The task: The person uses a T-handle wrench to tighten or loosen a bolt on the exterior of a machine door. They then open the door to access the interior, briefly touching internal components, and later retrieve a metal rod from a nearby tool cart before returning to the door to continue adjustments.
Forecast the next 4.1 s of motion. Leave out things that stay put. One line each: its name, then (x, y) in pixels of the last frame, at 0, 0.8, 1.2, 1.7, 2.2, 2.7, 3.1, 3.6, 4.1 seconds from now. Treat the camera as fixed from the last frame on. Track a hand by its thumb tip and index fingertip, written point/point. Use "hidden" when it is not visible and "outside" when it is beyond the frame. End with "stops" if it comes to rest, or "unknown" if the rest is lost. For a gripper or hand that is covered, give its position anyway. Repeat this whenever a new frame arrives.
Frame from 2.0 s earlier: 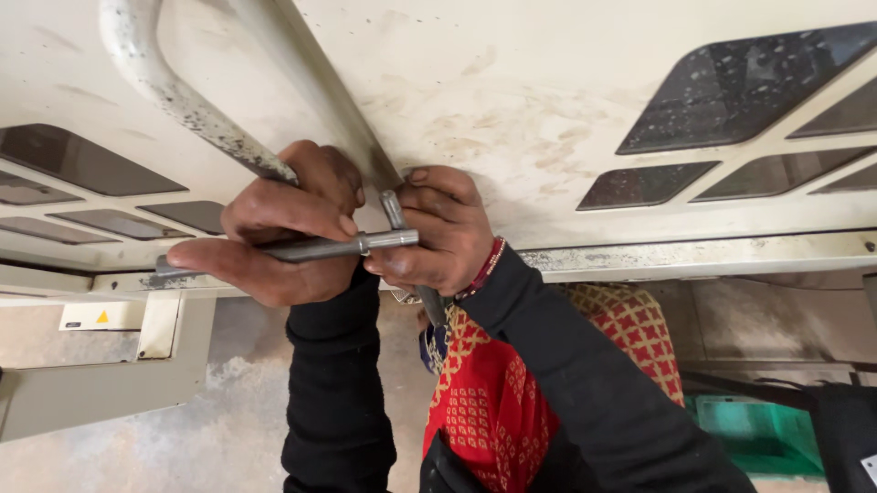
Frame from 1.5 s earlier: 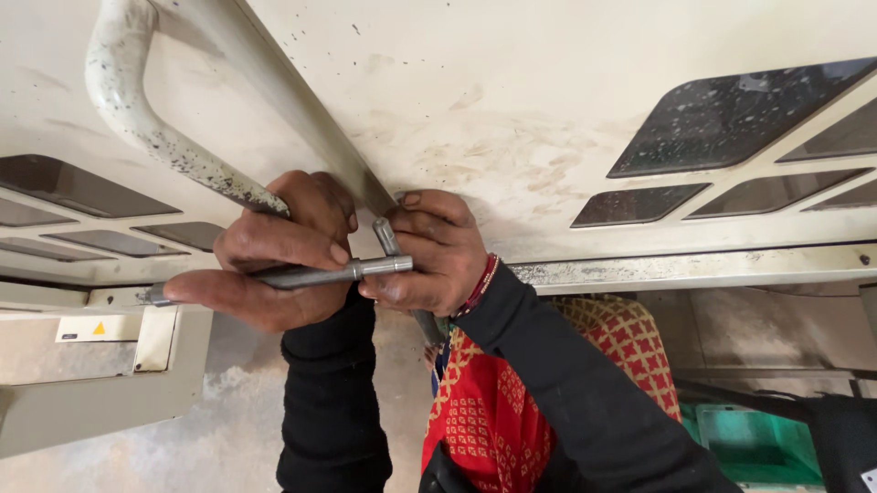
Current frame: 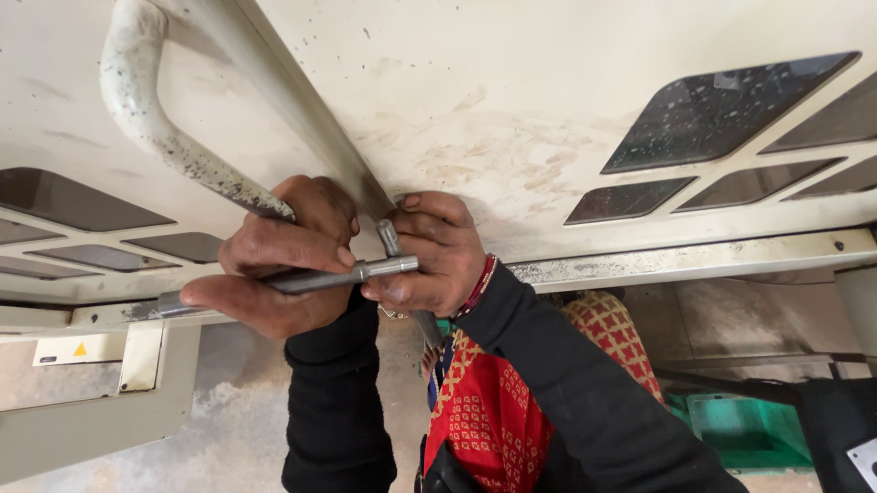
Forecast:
steel rod with stepped tip: (288, 283) (313, 269) (337, 267) (340, 256) (326, 262) (330, 265) stops
steel rod with stepped tip: (410, 285) (424, 273) (441, 274) (428, 265) (538, 306) (488, 340) (536, 332) (548, 334) (549, 330)
left hand: (165, 303)/(334, 266) (210, 279)/(355, 246) (247, 274)/(396, 237) (258, 253)/(381, 221) (255, 266)/(377, 232) (256, 267)/(383, 231) (263, 268)/(389, 231) (275, 267)/(392, 227) (274, 265)/(392, 231)
right hand: (357, 285)/(374, 281) (372, 266)/(392, 264) (395, 263)/(405, 261) (386, 255)/(396, 253) (517, 274)/(493, 271) (464, 313)/(449, 309) (491, 320)/(496, 310) (485, 335)/(508, 310) (497, 306)/(495, 285)

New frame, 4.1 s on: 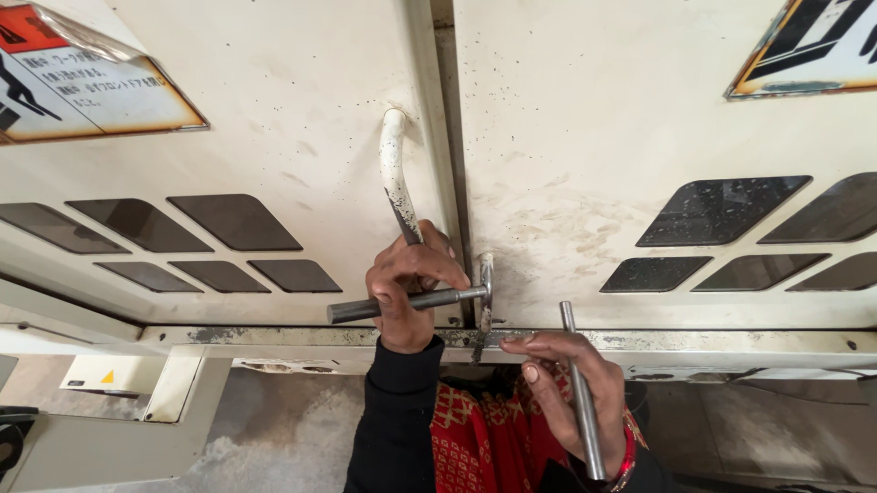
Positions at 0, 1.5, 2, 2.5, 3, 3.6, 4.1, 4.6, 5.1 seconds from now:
steel rod with stepped tip: (408, 303) (408, 302) (384, 314) (382, 331) stops
steel rod with stepped tip: (581, 390) (578, 395) (497, 316) (495, 339) stops
left hand: (372, 290)/(454, 281) (367, 293)/(452, 281) (317, 315)/(428, 280) (314, 351)/(446, 312) (320, 340)/(449, 305) (323, 341)/(451, 307) stops
right hand: (533, 363)/(533, 343) (516, 356)/(522, 356) (448, 312)/(448, 301) (441, 338)/(453, 323) (434, 331)/(452, 314) stops

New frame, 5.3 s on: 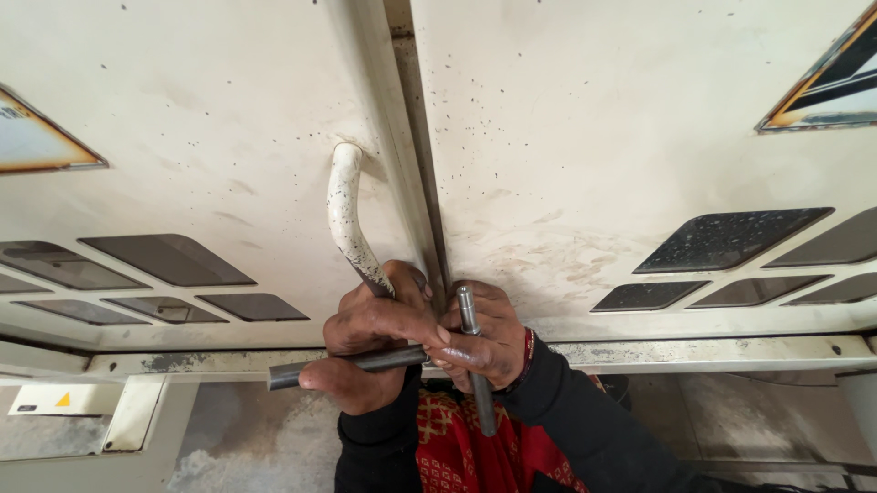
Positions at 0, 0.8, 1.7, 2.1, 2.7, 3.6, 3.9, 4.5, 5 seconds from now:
left hand: (291, 385)/(429, 335) (293, 385)/(436, 330) (293, 387)/(439, 331) stops
right hand: (418, 349)/(428, 343) (423, 351)/(436, 344) (428, 342)/(438, 342) (429, 343)/(437, 342) (432, 344)/(441, 345) stops

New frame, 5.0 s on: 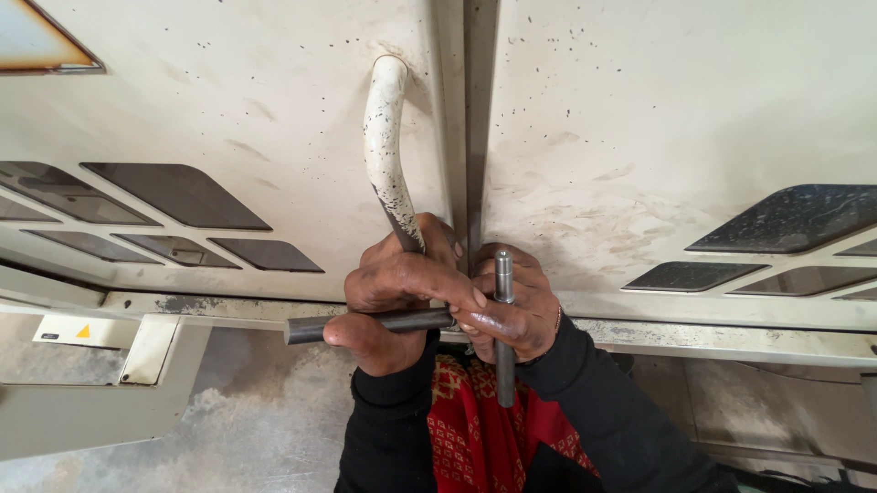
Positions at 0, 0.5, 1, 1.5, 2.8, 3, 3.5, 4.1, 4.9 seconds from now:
left hand: (310, 345)/(467, 293) (311, 342)/(468, 293) (315, 336)/(468, 289) (316, 334)/(468, 289) (320, 332)/(467, 289) (320, 333)/(467, 288) (320, 329)/(467, 287) (328, 323)/(472, 284) (334, 322)/(471, 285)

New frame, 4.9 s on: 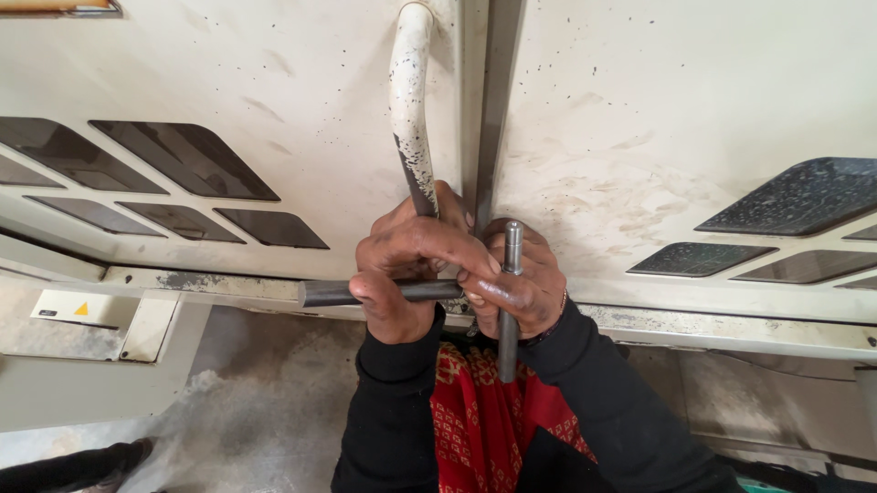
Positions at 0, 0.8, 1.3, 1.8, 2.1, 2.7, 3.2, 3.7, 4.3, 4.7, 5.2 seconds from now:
left hand: (342, 291)/(478, 263) (339, 295)/(474, 266) (335, 295)/(470, 266) (332, 295)/(470, 266) (331, 295)/(470, 266) (332, 296)/(469, 269) (333, 295)/(470, 267) (352, 287)/(471, 262) (361, 285)/(468, 260) (359, 287)/(469, 263) (346, 287)/(462, 265)
right hand: (463, 279)/(466, 276) (458, 283)/(464, 278) (453, 285)/(459, 280) (454, 290)/(464, 281) (451, 288)/(464, 283) (447, 292)/(463, 282) (448, 291)/(465, 284) (452, 287)/(464, 281) (451, 284)/(465, 277) (454, 283)/(463, 276) (447, 276)/(456, 278)

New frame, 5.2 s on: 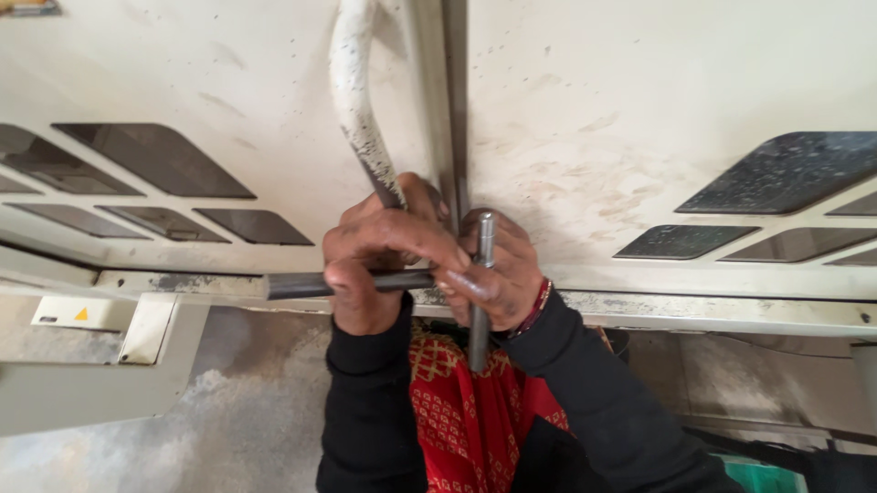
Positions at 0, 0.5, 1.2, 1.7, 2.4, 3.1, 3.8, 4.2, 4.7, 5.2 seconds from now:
steel rod with stepped tip: (360, 282) (320, 276) (237, 274) (214, 272) (215, 270) (215, 267) (76, 255) (5, 219) outside (43, 246)
steel rod with stepped tip: (482, 290) (465, 293) (477, 287) (476, 290) (475, 289) (481, 289) (724, 303) (587, 298) (493, 294) (424, 292)
cream sliding door with long handle: (181, 79) (144, 85) (9, 100) outside outside (17, 135) outside outside outside outside
cream sliding door with speckled windows: (699, 122) (699, 122) (699, 122) (699, 122) (702, 117) (657, 135) (791, 166) outside outside hidden
left hand: (323, 283)/(446, 256) (253, 277)/(387, 256) (186, 244)/(291, 227) (160, 239)/(262, 231) (161, 239)/(258, 229) (166, 231)/(266, 221) (1, 218)/(133, 233) outside/(21, 205) outside/(20, 200) (55, 213)/(19, 200)
right hand: (435, 268)/(440, 269) (415, 268)/(423, 265) (435, 257)/(430, 261) (431, 258)/(428, 263) (427, 257)/(425, 261) (426, 271)/(431, 262) (709, 286)/(697, 249) outside unknown

